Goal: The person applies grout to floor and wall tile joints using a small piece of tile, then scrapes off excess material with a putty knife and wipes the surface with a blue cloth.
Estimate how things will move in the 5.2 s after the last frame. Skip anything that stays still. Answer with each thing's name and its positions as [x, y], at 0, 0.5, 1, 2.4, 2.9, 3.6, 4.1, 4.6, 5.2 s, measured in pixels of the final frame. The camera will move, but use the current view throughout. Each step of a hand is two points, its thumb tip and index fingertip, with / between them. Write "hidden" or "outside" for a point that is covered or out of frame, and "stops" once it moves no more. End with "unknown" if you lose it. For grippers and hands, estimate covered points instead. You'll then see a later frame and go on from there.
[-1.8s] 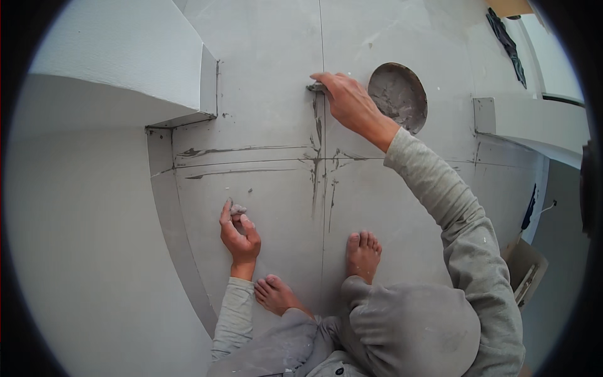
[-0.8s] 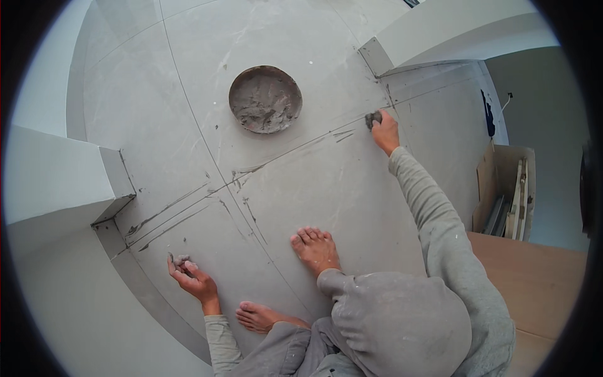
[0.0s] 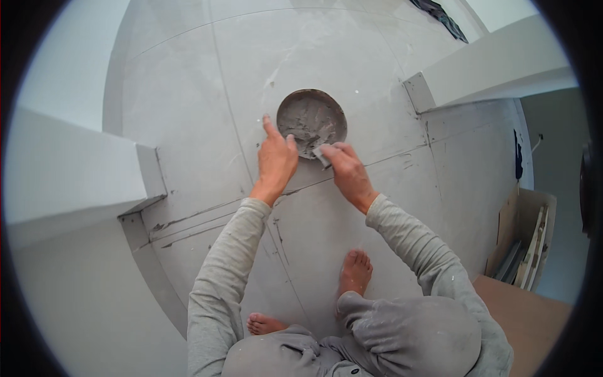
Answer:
round bowl of gray grout: [312, 123] [307, 134] [230, 290] [235, 306] stops
small flat gray grout scraper: [323, 156] [379, 176] [363, 164] [260, 212] [256, 269] [251, 291] [270, 232] [278, 230] [282, 231]
left hand: [285, 139]/[262, 120] [266, 151]/[254, 129] [215, 319]/[197, 312] [268, 308]/[241, 303] [270, 305]/[246, 298] [269, 302]/[251, 294] [156, 240]/[144, 224] [161, 251]/[153, 242] [162, 251]/[151, 238]
right hand: [333, 161]/[323, 148] [387, 184]/[382, 170] [369, 168]/[364, 158] [266, 200]/[255, 212] [258, 270]/[249, 268] [256, 286]/[242, 286] [276, 228]/[261, 221] [284, 228]/[269, 221] [289, 228]/[274, 220]

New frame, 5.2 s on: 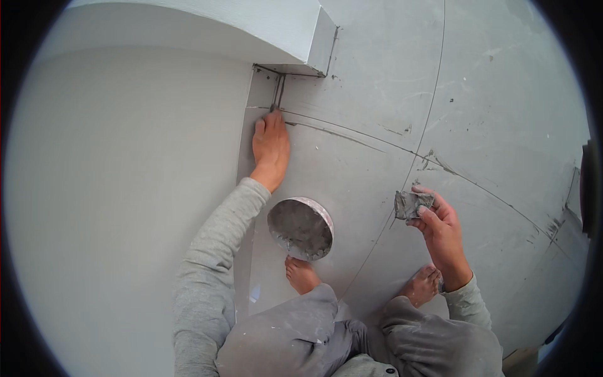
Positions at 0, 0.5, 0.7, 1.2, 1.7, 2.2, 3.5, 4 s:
small flat gray grout scraper: [413, 205] [412, 207] [403, 202] [377, 196] [384, 197] [381, 200] [394, 202] [390, 201]
left hand: [276, 133]/[274, 115] [264, 193]/[267, 174] [271, 157]/[268, 126] [263, 135]/[266, 111] [249, 148]/[250, 112] [254, 137]/[257, 109] [260, 131]/[264, 108] [256, 148]/[253, 115]
right hand: [421, 207]/[413, 188] [419, 210]/[412, 191] [411, 204]/[403, 186] [386, 198]/[375, 181] [393, 198]/[383, 180] [390, 202]/[380, 185] [403, 203]/[393, 186] [399, 203]/[389, 187]

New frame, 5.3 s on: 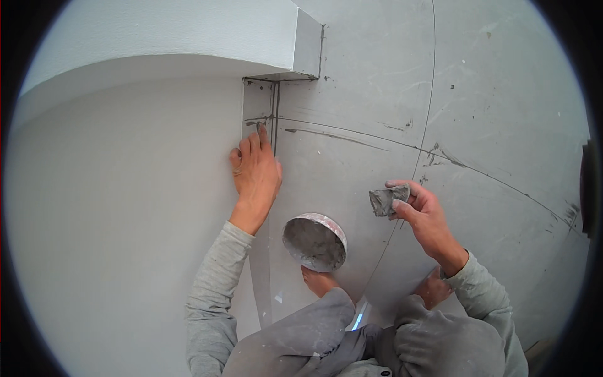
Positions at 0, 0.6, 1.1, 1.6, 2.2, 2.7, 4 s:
small flat gray grout scraper: [388, 201] [319, 159] [343, 165] [350, 169] [352, 174] [354, 175] hidden
left hand: [274, 164]/[261, 130] [286, 170]/[261, 136] [287, 156]/[255, 124] [292, 158]/[264, 125] [283, 155]/[250, 122] [283, 151]/[250, 124] [277, 153]/[250, 120]
right hand: [394, 201]/[385, 186] [324, 155]/[313, 147] [348, 162]/[338, 152] [356, 166]/[345, 156] [359, 171]/[347, 161] [361, 173]/[349, 162] unknown

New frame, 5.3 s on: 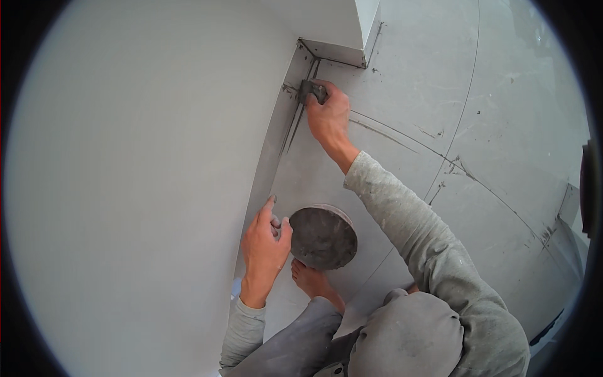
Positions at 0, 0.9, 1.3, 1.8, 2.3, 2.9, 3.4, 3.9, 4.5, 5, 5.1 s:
small flat gray grout scraper: [312, 92] [301, 101] [299, 103] [301, 99] [329, 135] [358, 104] [308, 102] [323, 179] [335, 215] [327, 208] [334, 222]
left hand: [286, 221]/[272, 198] [282, 230]/[269, 210] [287, 230]/[273, 210] [288, 228]/[276, 208] [295, 227]/[283, 206] [313, 208]/[303, 184] [294, 230]/[283, 210] [307, 244]/[292, 221] [344, 239]/[319, 217] [336, 231]/[311, 223] [342, 246]/[316, 234]
right hand: [311, 95]/[316, 83] [310, 108]/[299, 92] [308, 108]/[297, 93] [308, 110]/[298, 94] [332, 139]/[328, 127] [364, 107]/[355, 92] [321, 115]/[305, 107] [320, 184]/[315, 179] [341, 214]/[327, 211] [334, 206]/[320, 207] [343, 214]/[330, 216]

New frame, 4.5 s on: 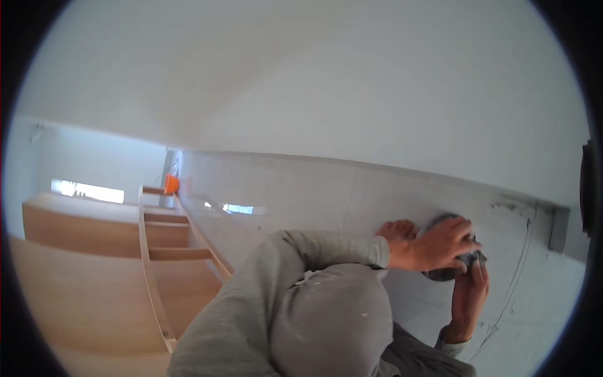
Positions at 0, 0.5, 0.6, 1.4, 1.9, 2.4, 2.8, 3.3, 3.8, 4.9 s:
round bowl of gray grout: [445, 248] [445, 248] [445, 248] [445, 248] [482, 312] [485, 341] [482, 345] [471, 355] stops
small flat gray grout scraper: [474, 257] [480, 250] [472, 260] [446, 276] [475, 340] [470, 363] [478, 332] [456, 328] [413, 291] [405, 287]
left hand: [460, 271]/[476, 247] [468, 264]/[473, 243] [459, 274]/[466, 250] [476, 197]/[500, 188] [425, 189]/[440, 174] [485, 315]/[505, 303] [486, 321]/[503, 306] [485, 265]/[502, 255] [415, 203]/[429, 196] [419, 203]/[432, 196]
right hand: [478, 263]/[474, 249] [485, 256]/[479, 243] [480, 265]/[477, 255] [445, 288]/[448, 280] [468, 348]/[476, 342] [467, 364]/[470, 364] [471, 339]/[478, 336] [454, 334]/[463, 330] [412, 300]/[422, 294] [396, 291]/[405, 288]

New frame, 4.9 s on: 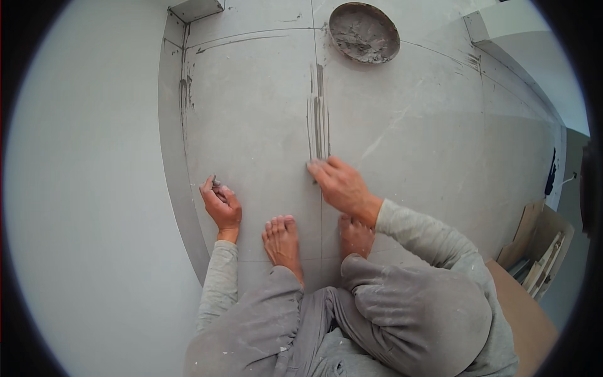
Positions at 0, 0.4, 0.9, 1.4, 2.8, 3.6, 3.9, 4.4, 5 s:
small flat gray grout scraper: [314, 172] [331, 146] [324, 208] [323, 250] [328, 232] [330, 200] [334, 253] [341, 280] [341, 240]
left hand: [224, 188]/[213, 176] [223, 187]/[212, 174] [225, 185]/[213, 173] [229, 185]/[213, 173] [238, 192]/[223, 177] [243, 193]/[228, 177] [245, 192]/[230, 177] [247, 190]/[232, 176] [234, 198]/[220, 183]
right hand: [323, 180]/[315, 171] [341, 163]/[330, 152] [333, 219]/[320, 208] [334, 247]/[320, 241] [339, 229]/[330, 224] [341, 187]/[329, 182] [342, 250]/[329, 244] [345, 276]/[339, 276] [345, 240]/[342, 236]

